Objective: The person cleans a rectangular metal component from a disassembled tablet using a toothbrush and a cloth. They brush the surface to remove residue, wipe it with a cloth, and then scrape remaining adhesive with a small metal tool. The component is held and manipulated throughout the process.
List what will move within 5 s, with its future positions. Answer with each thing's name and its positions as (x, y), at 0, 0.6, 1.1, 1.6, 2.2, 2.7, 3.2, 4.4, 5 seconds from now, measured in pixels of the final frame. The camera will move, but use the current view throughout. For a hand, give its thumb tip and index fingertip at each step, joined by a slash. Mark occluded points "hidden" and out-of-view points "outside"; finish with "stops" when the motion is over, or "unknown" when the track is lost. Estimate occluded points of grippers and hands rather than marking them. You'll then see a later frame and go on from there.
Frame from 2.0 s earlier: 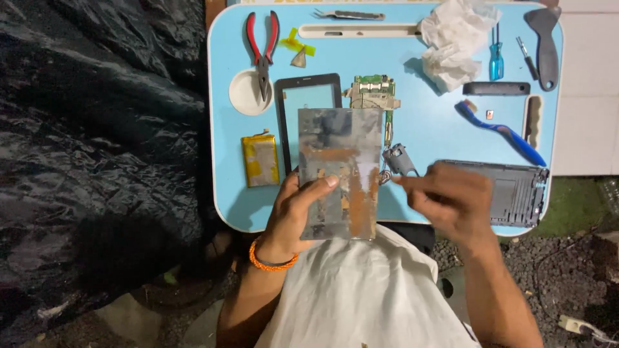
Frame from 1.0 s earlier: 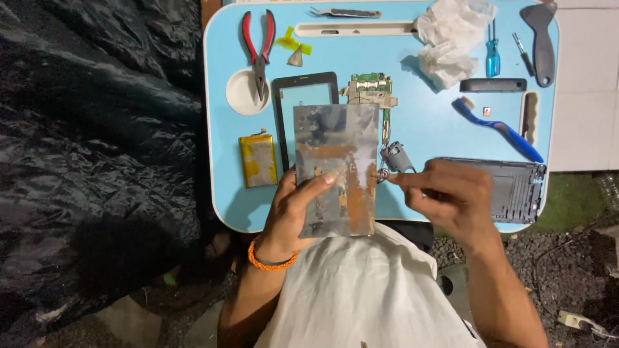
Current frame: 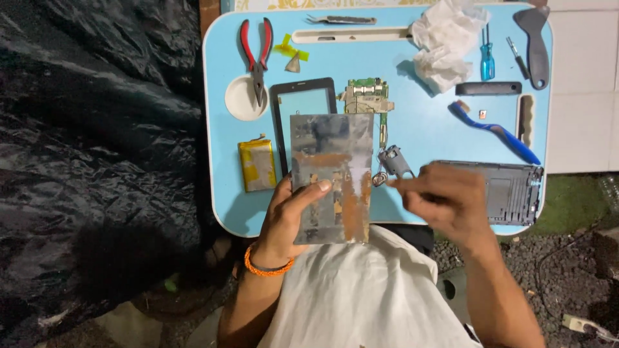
rectangular metal plate with brown residue: (331, 179) (333, 178) (335, 178) (330, 174) (323, 174) (331, 175) (334, 178) (347, 180) (341, 176)
yellow-handled screwdriver: (389, 183) (388, 186) (388, 183) (370, 202) (369, 211) (381, 194) (383, 187) (384, 189) (373, 187)
left hand: (327, 180)/(313, 185) (324, 178)/(311, 184) (331, 177)/(317, 183) (332, 169)/(318, 175) (322, 171)/(309, 177) (325, 173)/(314, 180) (332, 175)/(320, 181) (354, 173)/(341, 166) (336, 177)/(334, 173)
right hand: (402, 191)/(392, 194) (400, 197)/(392, 197) (402, 190)/(390, 190) (389, 206)/(379, 206) (388, 209)/(379, 212) (391, 208)/(385, 208) (397, 193)/(387, 196) (390, 192)/(380, 195) (390, 198)/(372, 191)

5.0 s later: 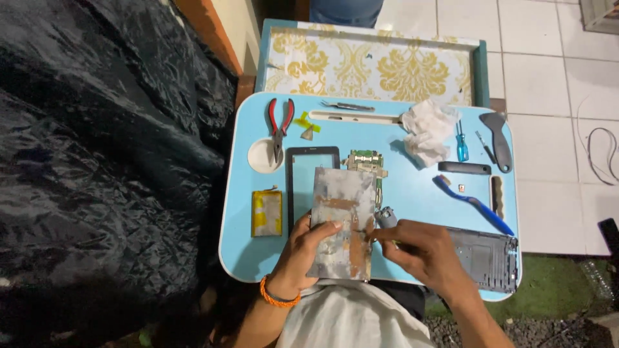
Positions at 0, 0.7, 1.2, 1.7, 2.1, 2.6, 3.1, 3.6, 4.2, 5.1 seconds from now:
rectangular metal plate with brown residue: (342, 223) (342, 222) (339, 220) (343, 221) (346, 220) (353, 210) (347, 216) stops
yellow-handled screwdriver: (370, 233) (369, 220) (414, 220) (376, 225) (358, 224) (363, 218) (358, 225) (377, 221) (384, 226) (381, 235)
left hand: (339, 223)/(336, 221) (345, 212)/(332, 212) (339, 214)/(328, 218) (343, 219)/(327, 218) (350, 206)/(332, 211) (352, 206)/(336, 206) (330, 236)/(334, 215) (350, 213)/(339, 215) (357, 216)/(345, 224) (351, 212)/(340, 214)
right hand: (384, 242)/(369, 238) (375, 232)/(367, 233) (413, 223)/(399, 206) (364, 228)/(369, 217) (376, 230)/(387, 232) outside (454, 331)/(472, 318) (381, 224)/(384, 218) (386, 227)/(379, 223) (380, 240)/(379, 242)

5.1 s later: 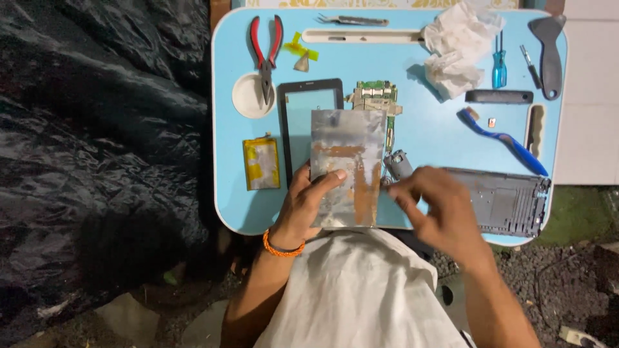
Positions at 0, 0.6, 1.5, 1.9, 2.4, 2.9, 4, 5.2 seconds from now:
rectangular metal plate with brown residue: (346, 169) (345, 169) (349, 170) (346, 168) (338, 164) (336, 169) (341, 166) (359, 177)
yellow-handled screwdriver: (389, 188) (391, 186) (398, 188) (396, 198) (407, 201) (384, 218) (399, 208) (381, 186)
left hand: (352, 164)/(341, 163) (351, 165)/(340, 161) (356, 168)/(345, 176) (350, 165)/(336, 174) (335, 166)/(326, 171) (344, 234)/(331, 178) (340, 180)/(331, 176) (370, 221)/(364, 195)
right hand: (387, 193)/(386, 195) (392, 193)/(391, 197) (394, 190)/(405, 193) (389, 200)/(403, 205) (405, 199)/(408, 193) (383, 222)/(380, 218) (399, 208)/(400, 206) (381, 191)/(379, 190)

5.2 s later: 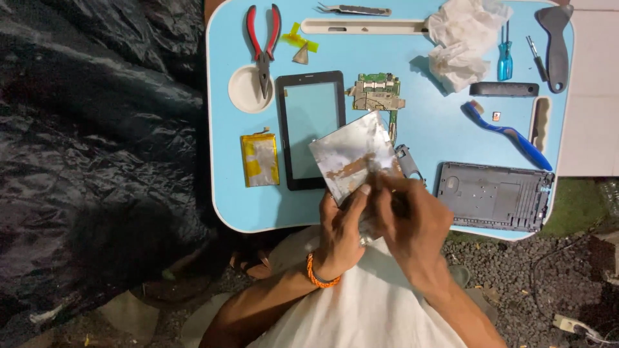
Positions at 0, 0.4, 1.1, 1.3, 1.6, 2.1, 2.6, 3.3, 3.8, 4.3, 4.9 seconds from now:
rectangular metal plate with brown residue: (360, 172) (359, 170) (359, 175) (360, 175) (361, 175) (364, 173) (372, 190) (343, 175) (334, 153) (349, 103) (347, 106)
yellow-handled screwdriver: (383, 182) (372, 187) (387, 182) (361, 197) (372, 194) (388, 192) (412, 179) (471, 139) (441, 120) (445, 129) (445, 129)
left hand: (371, 217)/(365, 191) (380, 224)/(371, 191) (360, 211)/(363, 193) (354, 202)/(354, 183) (359, 201)/(358, 183) (367, 213)/(369, 189) (370, 202)/(363, 166) (345, 179)/(329, 148) (339, 150)/(294, 114) (347, 118)/(336, 78) (347, 118)/(334, 82)
right hand: (384, 186)/(381, 186) (379, 195)/(376, 195) (398, 190)/(391, 188) (366, 206)/(364, 206) (378, 203)/(378, 205) (395, 199)/(391, 198) (406, 185)/(405, 176) (464, 126)/(466, 125) (446, 116)/(448, 117) (467, 126)/(460, 127) (446, 70)/(460, 56)

